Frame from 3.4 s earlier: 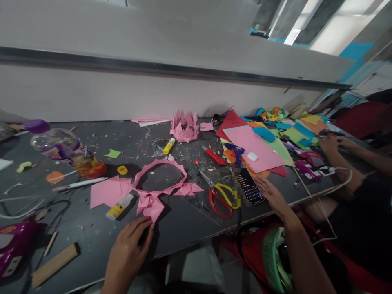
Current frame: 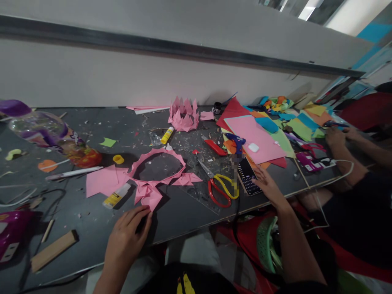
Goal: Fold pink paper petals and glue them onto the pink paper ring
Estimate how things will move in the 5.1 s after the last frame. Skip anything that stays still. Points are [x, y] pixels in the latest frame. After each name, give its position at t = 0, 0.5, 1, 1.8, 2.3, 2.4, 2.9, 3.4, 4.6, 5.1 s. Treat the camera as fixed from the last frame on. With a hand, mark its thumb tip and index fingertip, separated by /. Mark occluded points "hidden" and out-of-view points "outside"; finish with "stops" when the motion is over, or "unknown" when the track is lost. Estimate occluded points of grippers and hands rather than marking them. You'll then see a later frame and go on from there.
folded pink paper petal: [151, 197] [151, 197] [151, 197] [151, 197] [151, 197] [151, 197] [151, 197] [154, 205] [157, 207] [156, 208]
left hand: [151, 217]/[151, 212] [151, 217]/[151, 212] [150, 217]/[151, 212] [150, 217]/[151, 213] [151, 217]/[151, 212] [151, 217]/[151, 212] [150, 217]/[152, 213] [148, 220]/[154, 217] [153, 238]/[159, 226] [153, 239]/[158, 227]
right hand: [251, 179]/[254, 165] [250, 178]/[253, 164] [248, 176]/[252, 165] [256, 179]/[253, 165] [250, 172]/[246, 163] [248, 171]/[244, 162] [249, 168]/[249, 157] [168, 213]/[160, 205] [164, 216]/[168, 218] [163, 216]/[167, 218]

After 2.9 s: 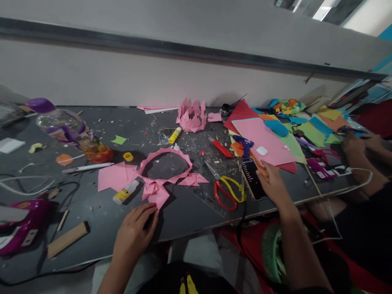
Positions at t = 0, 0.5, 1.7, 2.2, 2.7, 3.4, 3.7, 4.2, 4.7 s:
folded pink paper petal: [158, 196] [160, 203] [164, 205] [164, 206] [163, 207] [170, 215] [176, 207] [166, 196] [167, 199]
left hand: [157, 214]/[158, 210] [155, 217]/[160, 215] [159, 235]/[164, 223] [159, 236]/[163, 224] [157, 234]/[164, 226] [168, 205]/[172, 206] [175, 207]/[176, 206] [178, 212]/[180, 207] [178, 214]/[182, 210]
right hand: [256, 172]/[257, 160] [174, 212]/[166, 203] [170, 214]/[173, 217] [169, 215]/[173, 217] [178, 214]/[173, 218] [177, 214]/[173, 213] [195, 214]/[189, 214] [249, 204]/[244, 202] [272, 196]/[267, 194]

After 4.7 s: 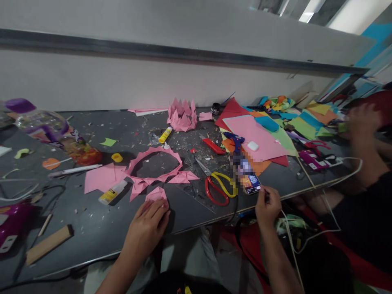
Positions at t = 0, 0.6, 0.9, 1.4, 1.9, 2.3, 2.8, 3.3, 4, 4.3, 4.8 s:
right hand: [263, 189]/[260, 188] [265, 191]/[260, 188] [263, 189]/[261, 182] [260, 186]/[254, 182] [259, 186]/[253, 183] [258, 186]/[253, 183] [258, 186]/[254, 181] stops

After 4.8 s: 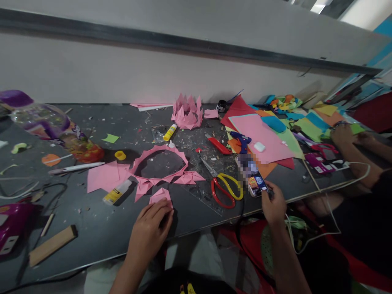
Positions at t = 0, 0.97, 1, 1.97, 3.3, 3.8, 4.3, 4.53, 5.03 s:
smartphone: [254, 177] [250, 176] [251, 176] [249, 174] [283, 173] stops
white earbud case: [260, 147] [260, 147] [260, 147] [260, 147] [253, 147] [212, 176] [181, 201] [176, 203] [188, 198]
white earbud: hidden hidden hidden hidden hidden hidden [170, 226] [178, 219] [196, 192]
right hand: [264, 190]/[263, 182] [263, 187]/[261, 182] [263, 187]/[261, 182] [245, 171]/[248, 160] [247, 150]/[255, 140] [210, 182]/[212, 167] [182, 208]/[180, 195] [182, 225]/[178, 219] [199, 193]/[196, 190]

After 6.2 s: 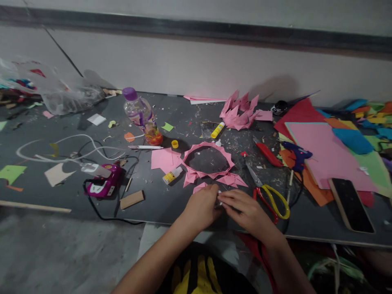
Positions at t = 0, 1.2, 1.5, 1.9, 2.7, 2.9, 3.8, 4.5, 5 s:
white earbud case: [219, 200] [196, 201] [202, 197] [208, 199] [193, 203] [194, 203] [194, 206] [193, 210] [193, 209]
white earbud: [219, 194] [194, 204] [200, 201] hidden hidden hidden hidden hidden hidden
white earbud: hidden hidden hidden [213, 197] [194, 206] [196, 207] [193, 203] hidden hidden
left hand: [218, 208]/[219, 199] [203, 206]/[196, 191] [207, 209]/[204, 188] [211, 212]/[209, 185] [198, 213]/[196, 190] [197, 214]/[195, 189] [198, 216]/[200, 193] [196, 224]/[194, 194] [196, 219]/[196, 200]

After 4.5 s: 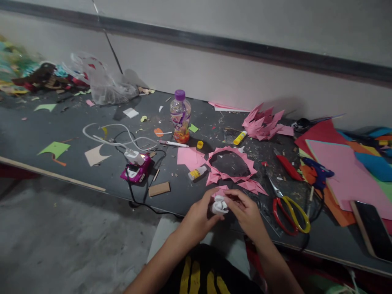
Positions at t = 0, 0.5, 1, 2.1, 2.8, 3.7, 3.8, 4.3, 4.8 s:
white earbud case: [220, 206] [220, 204] [216, 195] [217, 184] [222, 190] [219, 191] [219, 191] [216, 192] [221, 196]
white earbud: hidden hidden hidden [217, 183] [210, 172] [207, 177] [208, 178] [204, 176] [210, 180]
white earbud: hidden hidden hidden [223, 173] [228, 175] [222, 192] [222, 192] [219, 193] hidden
left hand: [221, 219]/[220, 192] [223, 215]/[223, 197] [218, 194]/[218, 192] [218, 182]/[218, 184] [210, 171]/[211, 173] [208, 180]/[206, 175] [208, 181]/[206, 176] [206, 178]/[204, 175] [210, 182]/[210, 178]
right hand: [225, 198]/[222, 195] [230, 205]/[222, 201] [225, 197]/[218, 195] [225, 177]/[224, 174] [232, 179]/[229, 177] [224, 192]/[224, 203] [223, 192]/[224, 203] [220, 197]/[214, 191] [232, 189]/[231, 188]

